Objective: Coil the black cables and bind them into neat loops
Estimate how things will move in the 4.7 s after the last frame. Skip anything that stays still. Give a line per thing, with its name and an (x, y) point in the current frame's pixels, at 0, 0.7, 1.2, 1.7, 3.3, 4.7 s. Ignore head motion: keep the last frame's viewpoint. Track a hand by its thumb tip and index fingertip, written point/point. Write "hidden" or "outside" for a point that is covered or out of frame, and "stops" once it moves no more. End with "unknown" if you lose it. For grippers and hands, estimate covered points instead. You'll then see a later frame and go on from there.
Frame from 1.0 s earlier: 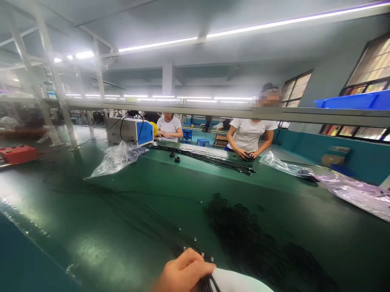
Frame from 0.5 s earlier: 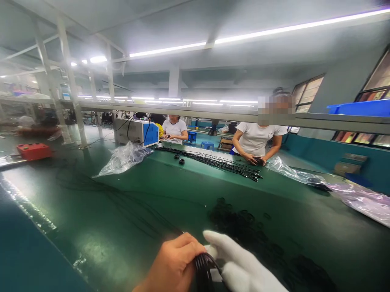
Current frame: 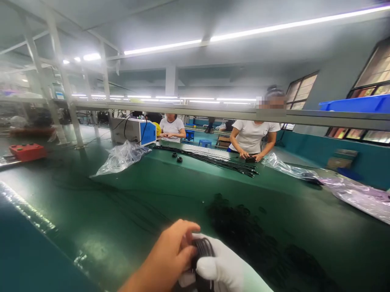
black cable: (204, 258) (197, 258) (205, 247) (217, 235) (204, 253) (203, 241)
left hand: (190, 247)/(201, 238) (190, 252)/(191, 253) (195, 236)/(198, 233) (205, 218)/(199, 219) (196, 279)/(207, 244) (207, 232)/(203, 225)
right hand: (196, 270)/(182, 251) (188, 275)/(184, 277) (203, 265)/(192, 252) (204, 234)/(204, 226) unknown

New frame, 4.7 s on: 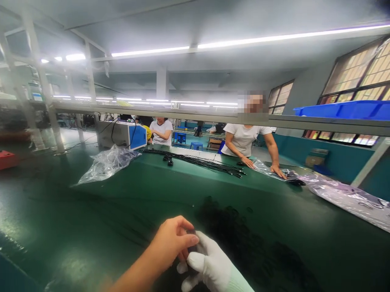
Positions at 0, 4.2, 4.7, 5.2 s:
black cable: (191, 247) (281, 218) stops
black cable: hidden (193, 272) (240, 243) (201, 264)
left hand: (195, 238)/(191, 231) (185, 242)/(187, 254) (177, 238)/(181, 243) unknown
right hand: (186, 260)/(182, 242) (187, 255)/(161, 288) (234, 227)/(212, 229) (212, 244)/(190, 248)

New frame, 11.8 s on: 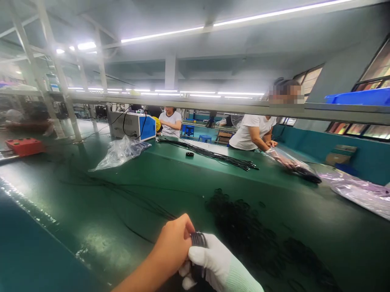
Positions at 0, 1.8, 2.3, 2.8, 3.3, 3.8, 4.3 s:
black cable: (198, 247) hidden (224, 245) (205, 246) (223, 243) (210, 247) (203, 236)

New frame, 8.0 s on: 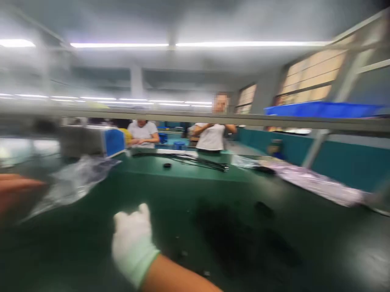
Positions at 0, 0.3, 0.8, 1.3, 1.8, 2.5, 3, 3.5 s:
black cable: hidden hidden (158, 235) (172, 244) (163, 239) (122, 204) (157, 235) outside
right hand: (118, 242)/(122, 223) (151, 250)/(154, 232) (174, 249)/(163, 242) (196, 245)/(187, 239) (186, 234)/(181, 238) (126, 230)/(132, 208) unknown

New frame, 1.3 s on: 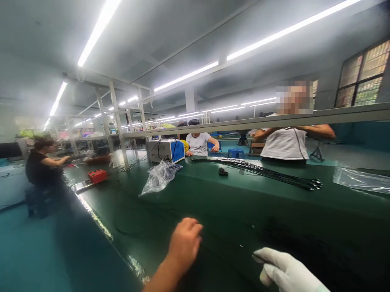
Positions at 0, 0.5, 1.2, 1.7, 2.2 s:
black cable: (235, 253) (224, 243) (191, 199) (219, 236) outside
left hand: (196, 239)/(203, 229) (185, 214)/(184, 220) (179, 168)/(182, 172) (180, 188)/(178, 186) (260, 274)/outside
right hand: (265, 267)/(253, 256) (251, 249)/(245, 252) (195, 219)/(198, 204) unknown

